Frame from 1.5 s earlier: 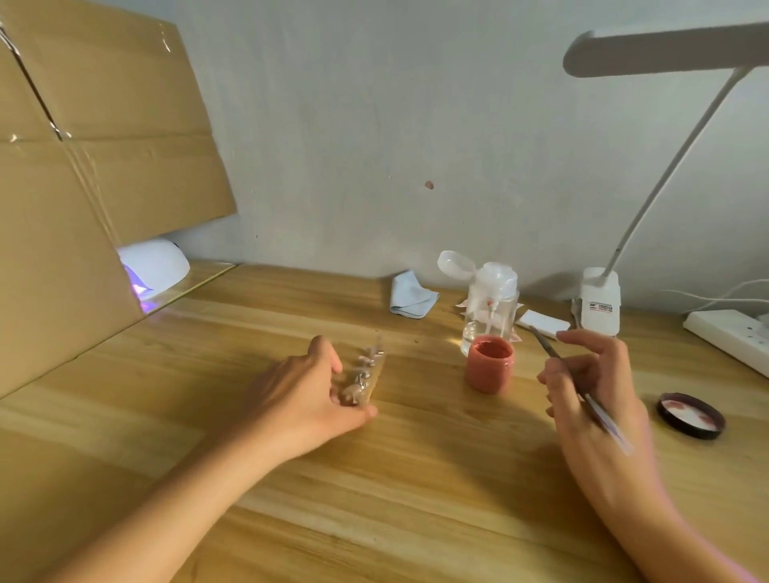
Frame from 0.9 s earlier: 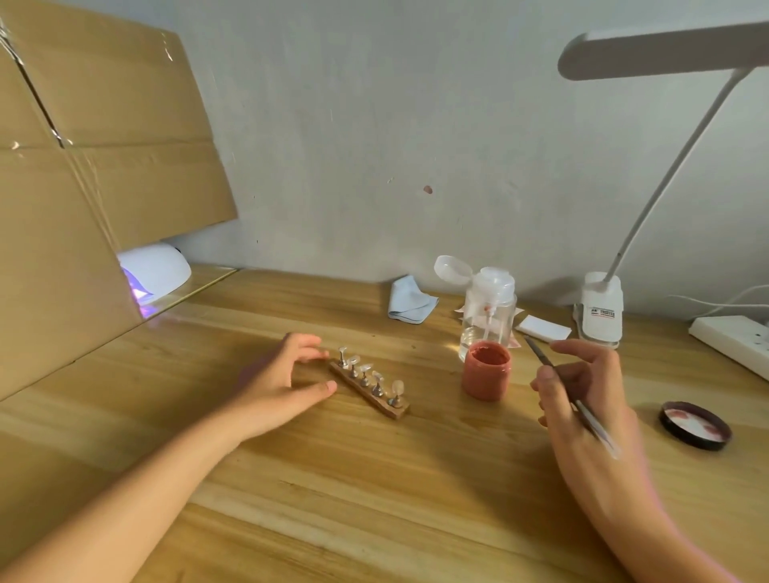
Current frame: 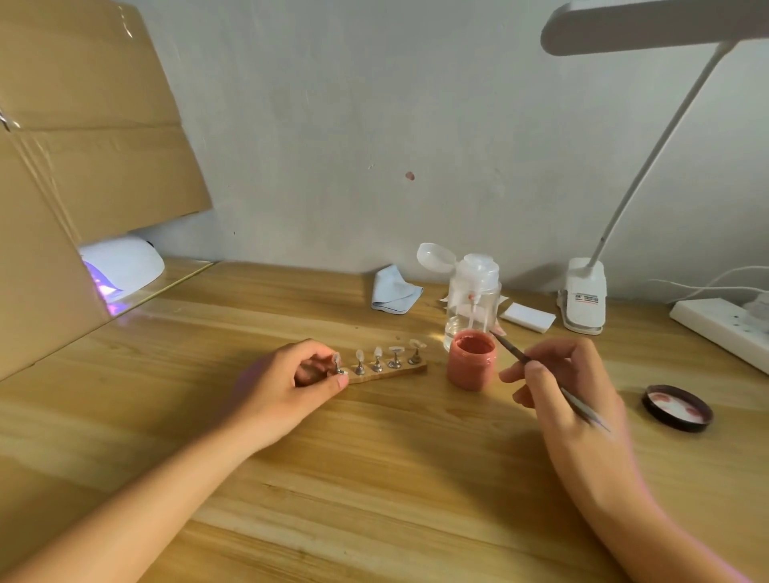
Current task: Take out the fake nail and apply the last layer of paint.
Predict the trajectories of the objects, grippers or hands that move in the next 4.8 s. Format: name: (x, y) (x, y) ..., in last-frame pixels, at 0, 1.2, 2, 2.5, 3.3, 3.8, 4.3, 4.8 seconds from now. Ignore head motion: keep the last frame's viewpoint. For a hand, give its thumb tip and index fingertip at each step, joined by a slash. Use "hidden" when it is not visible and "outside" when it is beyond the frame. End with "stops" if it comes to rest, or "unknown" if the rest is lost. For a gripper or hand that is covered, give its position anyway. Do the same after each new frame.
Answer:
wooden nail display stand: (382, 371) (348, 369) stops
thin nail brush: (552, 381) (486, 398) (561, 362) (536, 378) (533, 377) (533, 374) (528, 367) (540, 369)
fake nail on metal peg: (417, 349) hidden (435, 374) (439, 395) (440, 402) (448, 401) (436, 394) (441, 397)
left hand: (350, 381)/(342, 368) (326, 380)/(320, 337) (437, 387)/(447, 383) (440, 403)/(447, 400) (443, 409)/(446, 398) (447, 409)/(452, 406) (435, 407)/(442, 396) (444, 406)/(446, 404)
right hand: (530, 369)/(527, 362) (465, 409)/(468, 393) (545, 351)/(539, 344) (518, 380)/(511, 373) (509, 379)/(500, 371) (509, 381)/(499, 372) (507, 363)/(497, 370) (527, 355)/(504, 339)

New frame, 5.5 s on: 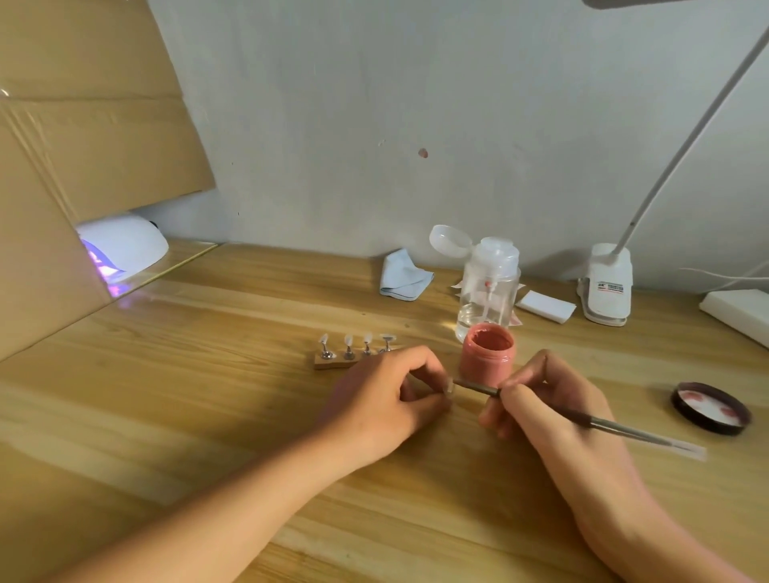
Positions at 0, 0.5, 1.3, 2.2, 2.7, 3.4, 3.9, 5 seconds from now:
thin nail brush: (577, 417) (571, 420) (583, 396) (577, 393) (576, 419) (565, 428) (559, 434) (579, 400)
left hand: (451, 400)/(446, 394) (454, 399)/(448, 391) (460, 399)/(462, 389) (444, 397)/(455, 392) stops
right hand: (497, 394)/(507, 400) (492, 398)/(502, 403) (538, 377)/(522, 369) (536, 365)/(530, 363) (498, 375)/(501, 383) (482, 408)/(496, 404) (485, 414)/(490, 403) (540, 380)/(519, 364)

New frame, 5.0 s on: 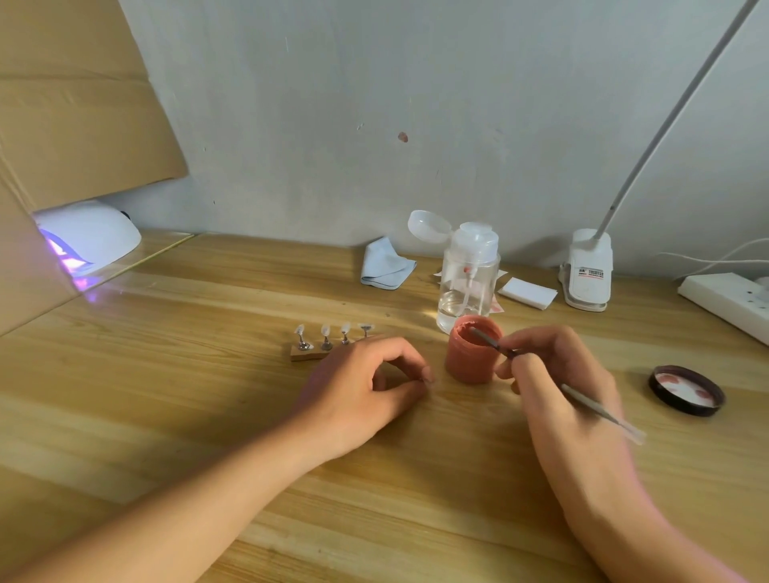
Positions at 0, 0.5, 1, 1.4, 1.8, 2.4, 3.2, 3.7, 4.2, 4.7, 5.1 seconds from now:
thin nail brush: (555, 385) (564, 384) (565, 378) (579, 376) (709, 417) (712, 438) (731, 446) (604, 335) (595, 295) (678, 402) (676, 404)
fake nail on metal peg: (428, 379) (430, 377) (422, 373) (430, 380) (497, 401) (533, 408) (534, 409) (514, 401) (511, 397) (519, 397) (519, 397)
red gel polish jar: (473, 349) (478, 353) (465, 355) (461, 347) (464, 333) stops
left hand: (426, 390)/(430, 386) (428, 390)/(437, 383) (419, 379)/(424, 380) (437, 387)/(432, 392) (501, 418)/(510, 414) (533, 422)/(541, 421) (535, 422)/(535, 419) (510, 412)/(514, 406) (508, 410)/(515, 403) (517, 409)/(528, 405) (519, 413)/(526, 409)
right hand: (517, 366)/(496, 350) (512, 358)/(499, 358) (528, 353)/(507, 345) (524, 350)/(499, 342) (589, 366)/(602, 379) (586, 398)/(618, 416) (586, 394)/(616, 414) (548, 318)/(554, 326) (544, 287)/(543, 298) (574, 366)/(590, 389) (573, 369)/(589, 399)

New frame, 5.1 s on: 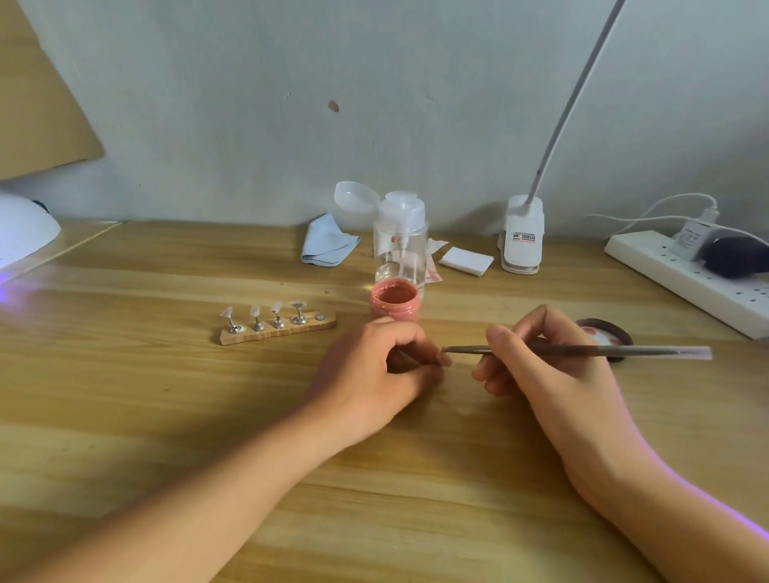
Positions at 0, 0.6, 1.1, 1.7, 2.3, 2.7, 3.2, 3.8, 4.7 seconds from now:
thin nail brush: (577, 351) (576, 351) (587, 351) (581, 350) (582, 349) (581, 349) (598, 348) (491, 247) (569, 340)
left hand: (446, 374)/(449, 369) (444, 373)/(450, 366) (444, 374)/(447, 367) (444, 373)/(448, 364) (447, 371)/(443, 358) (447, 370)/(441, 358) (439, 366)/(435, 359) (433, 361)/(437, 364) (438, 360)/(431, 356)
right hand: (488, 327)/(504, 354) (494, 329)/(508, 354) (500, 328)/(515, 351) (494, 324)/(508, 351) (498, 320)/(512, 349) (494, 322)/(507, 349) (514, 308)/(518, 328) (452, 263)/(448, 266) (518, 332)/(505, 327)

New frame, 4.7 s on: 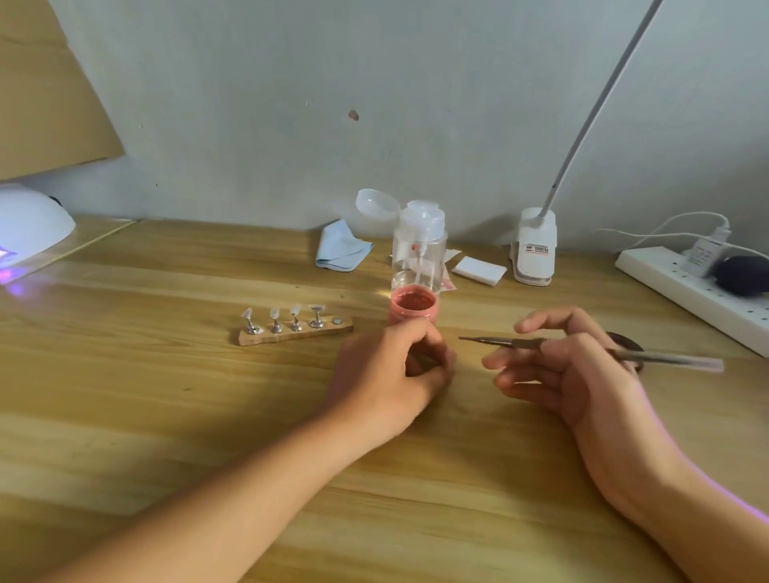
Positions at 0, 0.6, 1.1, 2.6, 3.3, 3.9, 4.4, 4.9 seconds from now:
thin nail brush: (591, 352) (589, 375) (589, 375) (563, 359) (506, 259) (586, 383) stops
right hand: (539, 343)/(527, 337) (502, 362)/(510, 369) (504, 365)/(512, 372) (504, 330)/(503, 310) (470, 257)/(468, 266) (505, 360)/(513, 370) (506, 363)/(514, 370) (500, 362)/(508, 368)

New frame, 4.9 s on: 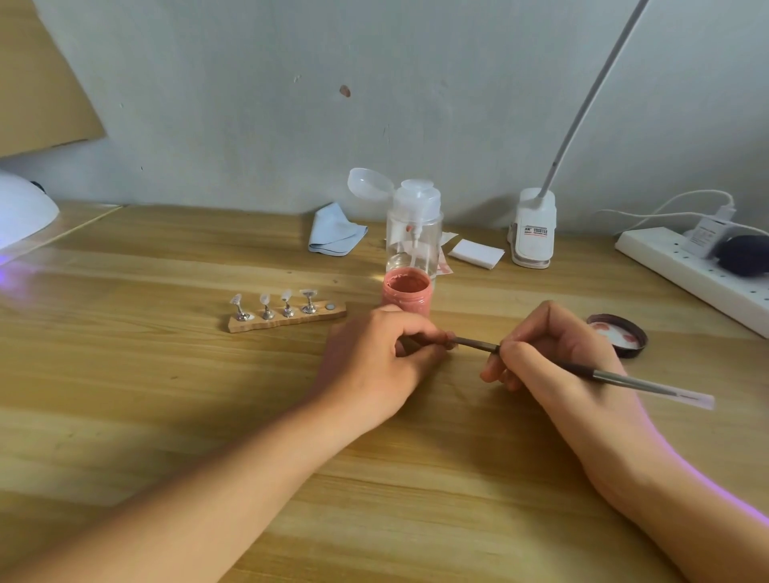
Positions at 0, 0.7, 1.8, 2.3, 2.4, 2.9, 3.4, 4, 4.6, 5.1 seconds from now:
thin nail brush: (582, 370) (591, 369) (595, 369) (600, 365) (595, 367) (585, 369) (584, 369) (500, 239) (600, 353) (584, 369)
right hand: (498, 346)/(505, 352) (506, 343)/(512, 353) (511, 351)/(514, 358) (517, 349)/(523, 354) (506, 347)/(521, 356) (497, 346)/(516, 360) (504, 344)/(518, 351) (466, 241)/(450, 257) (532, 322)/(539, 334) (499, 342)/(508, 351)

